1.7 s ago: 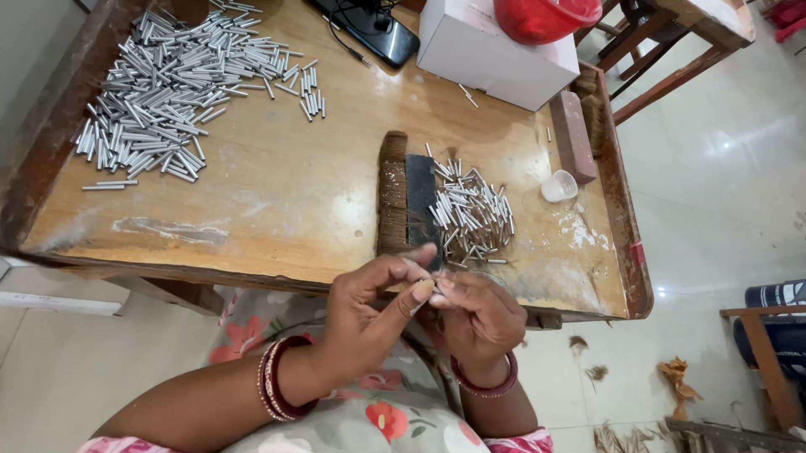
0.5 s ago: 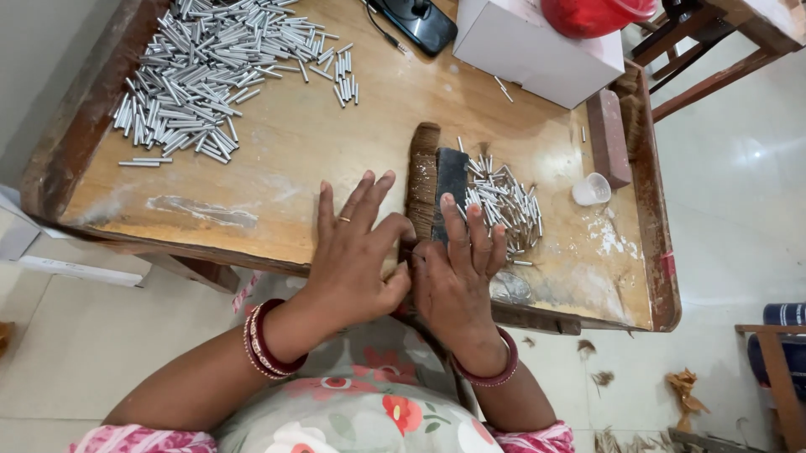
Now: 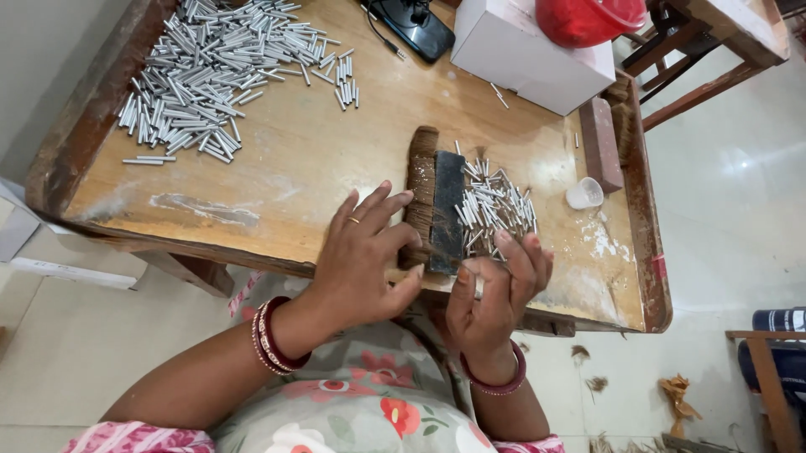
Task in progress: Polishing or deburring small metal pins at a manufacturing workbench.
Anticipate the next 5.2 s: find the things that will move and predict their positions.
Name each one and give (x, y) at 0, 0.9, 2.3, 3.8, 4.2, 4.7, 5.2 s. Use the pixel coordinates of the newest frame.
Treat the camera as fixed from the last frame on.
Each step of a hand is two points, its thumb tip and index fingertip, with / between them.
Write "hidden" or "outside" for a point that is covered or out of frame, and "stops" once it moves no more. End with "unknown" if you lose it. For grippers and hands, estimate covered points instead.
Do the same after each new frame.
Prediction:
small silver metal tube: hidden hidden (474, 251) (480, 304) (477, 306) (476, 306) hidden
tuft of brown bristles: hidden (452, 280) (500, 287) (489, 313) (473, 301) (471, 299) hidden
left hand: (408, 271)/(407, 253) (443, 273)/(437, 282) (467, 251)/(464, 250) (465, 292)/(465, 297) (466, 299)/(469, 306) (464, 300)/(464, 307) (440, 259)/(437, 210)
right hand: (466, 269)/(473, 262) (461, 294)/(475, 264) (501, 289)/(493, 284) (482, 302)/(492, 300) (484, 301)/(488, 303) (475, 304)/(486, 309) (499, 257)/(503, 258)

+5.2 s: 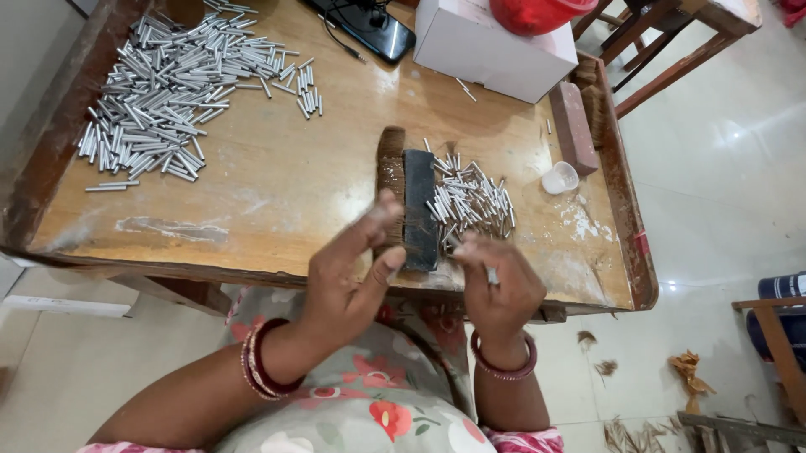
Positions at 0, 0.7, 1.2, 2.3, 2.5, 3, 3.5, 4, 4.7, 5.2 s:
small silver metal tube: hidden hidden hidden hidden hidden hidden hidden hidden (446, 274) (448, 293)
tuft of brown bristles: hidden hidden hidden (430, 274) (426, 274) (417, 273) (432, 290) (463, 280) (462, 284) (457, 299)
left hand: (400, 254)/(393, 206) (376, 238)/(365, 177) (356, 219)/(321, 165) (416, 270)/(404, 278) (418, 274)/(411, 279) (408, 276)/(399, 286) (415, 285)/(406, 281) (214, 102)/(215, 101) (431, 266)/(435, 267) (433, 285)/(439, 285)
right hand: (464, 246)/(467, 247) (486, 255)/(457, 195) (399, 256)/(400, 250) (427, 274)/(436, 268) (429, 279)/(429, 262) (428, 295)/(441, 254) (438, 284)/(441, 283) (464, 278)/(469, 272) (470, 292)/(468, 280) (445, 297)/(460, 294)

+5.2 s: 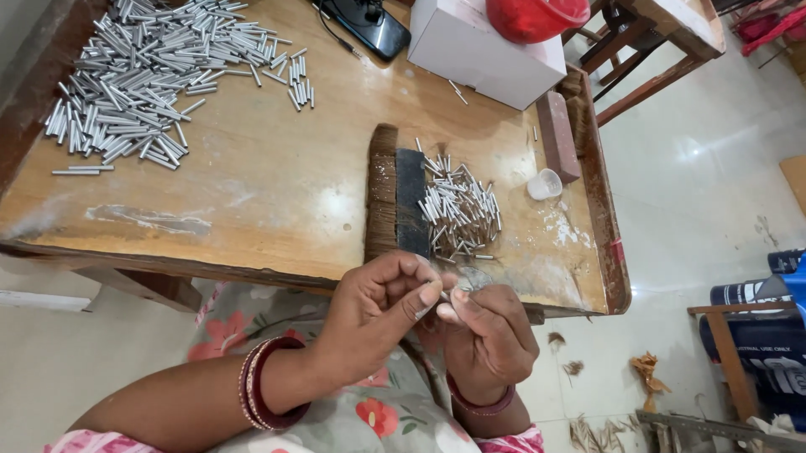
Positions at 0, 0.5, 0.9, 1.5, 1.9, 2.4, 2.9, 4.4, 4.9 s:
tuft of brown bristles: (453, 302) (451, 304) (440, 299) (425, 286) hidden hidden hidden hidden hidden
left hand: (430, 287)/(435, 287) (424, 293)/(430, 295) (430, 297)/(434, 304) (420, 285)/(422, 291) (307, 185)/(298, 160) (320, 183)/(312, 170) (326, 182)/(319, 170) (362, 256)/(367, 187) (362, 269)/(364, 232)
right hand: (442, 300)/(457, 297) (438, 307)/(462, 291) (440, 303)/(456, 300) (433, 286)/(440, 296) (559, 221)/(567, 211) (575, 241)/(590, 227) (568, 225)/(572, 225) (415, 270)/(423, 255) (385, 260)/(388, 260)

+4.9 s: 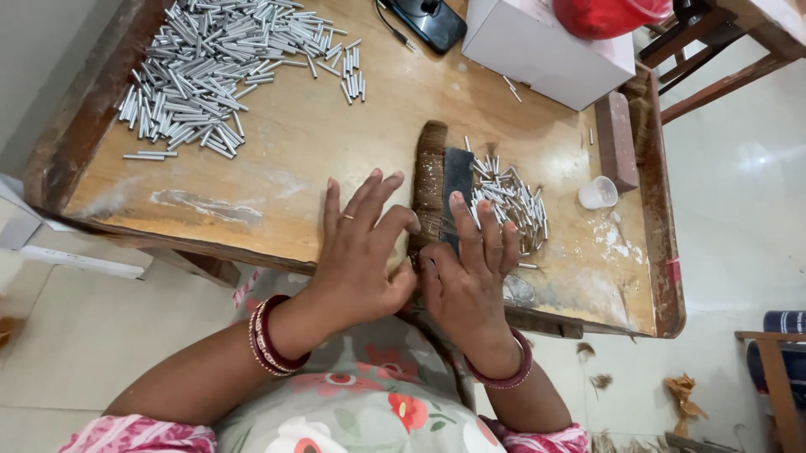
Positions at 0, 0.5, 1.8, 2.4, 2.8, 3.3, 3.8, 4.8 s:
small silver metal tube: hidden hidden hidden hidden (452, 187) (482, 282) (482, 287) (477, 286)
tuft of brown bristles: hidden (435, 253) (452, 289) (516, 282) (506, 285) (497, 293) (489, 293) (473, 278)
left hand: (403, 263)/(409, 227) (417, 264)/(410, 258) (447, 288)/(434, 297) (264, 69)/(263, 62) (433, 197)/(441, 187) (466, 267)/(472, 270) (465, 284)/(471, 280) (462, 281)/(461, 273)
right hand: (427, 256)/(430, 256) (449, 252)/(454, 246) (454, 286)/(459, 286) (507, 279)/(506, 271) (497, 283)/(495, 279) (504, 301)/(502, 291) (473, 304)/(498, 288) (485, 281)/(489, 283)

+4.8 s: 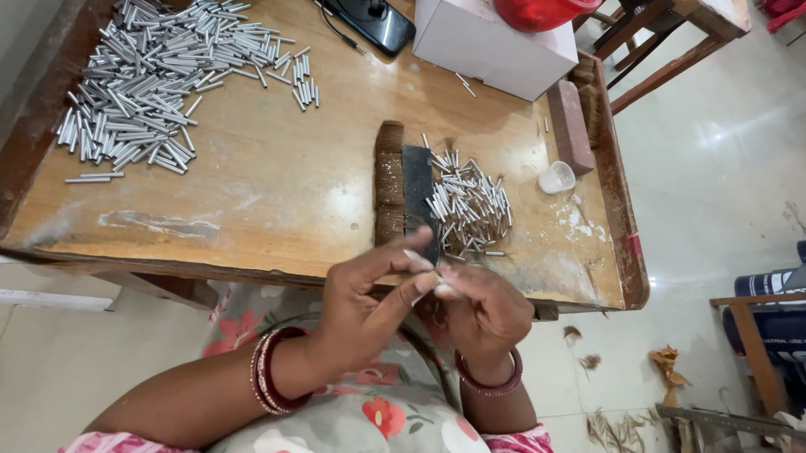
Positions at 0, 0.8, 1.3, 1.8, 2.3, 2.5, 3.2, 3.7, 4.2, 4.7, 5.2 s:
small silver metal tube: hidden hidden hidden hidden hidden hidden hidden (418, 207) (449, 275) (451, 288) (451, 293)
tuft of brown bristles: hidden hidden (387, 260) (433, 270) (403, 265) (420, 280) (477, 275) (469, 281) (464, 285) (473, 310) (463, 301)
left hand: (423, 277)/(422, 269) (349, 224)/(323, 173) (381, 268)/(377, 253) (423, 278)/(411, 279) (398, 269)/(391, 275) (410, 277)/(400, 287) (223, 82)/(224, 73) (398, 213)/(405, 206) (431, 263)/(435, 266) (430, 275)/(434, 276) (430, 287)/(434, 287)
right hand: (448, 276)/(452, 277) (398, 267)/(402, 260) (395, 257)/(401, 250) (437, 279)/(446, 273) (458, 278)/(459, 273) (430, 310)/(436, 265) (466, 272)/(469, 267) (460, 281)/(460, 273) (472, 293)/(470, 281) (463, 294)/(476, 296) (461, 294)/(474, 294)

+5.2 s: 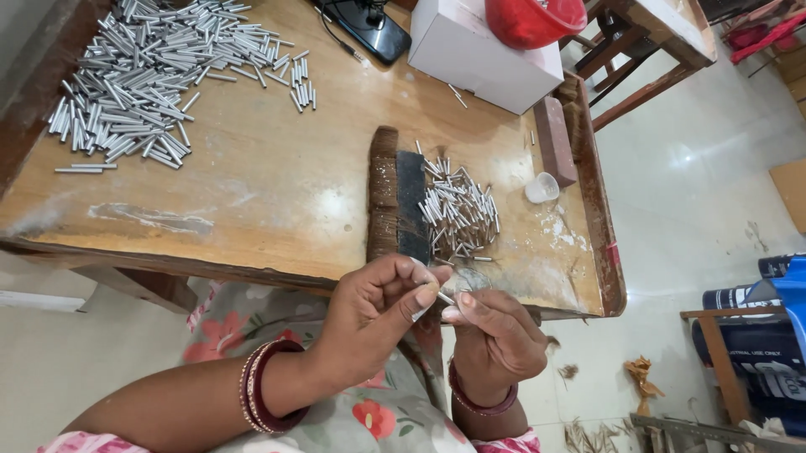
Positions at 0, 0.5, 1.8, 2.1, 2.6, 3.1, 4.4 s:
tuft of brown bristles: (456, 305) (435, 293) hidden hidden hidden hidden hidden
tuft of brown bristles: hidden hidden hidden (383, 262) (423, 283) (420, 305) (478, 293)
left hand: (425, 291)/(428, 291) (427, 293)/(430, 298) (365, 263)/(365, 224) (379, 272)/(372, 256) (405, 281)/(395, 270) (409, 293)/(398, 296) (237, 103)/(232, 87)
right hand: (455, 299)/(467, 298) (447, 296)/(454, 296) (387, 263)/(395, 268) (391, 262)/(395, 255) (427, 290)/(438, 283) (435, 306)/(433, 297) (465, 289)/(467, 280)

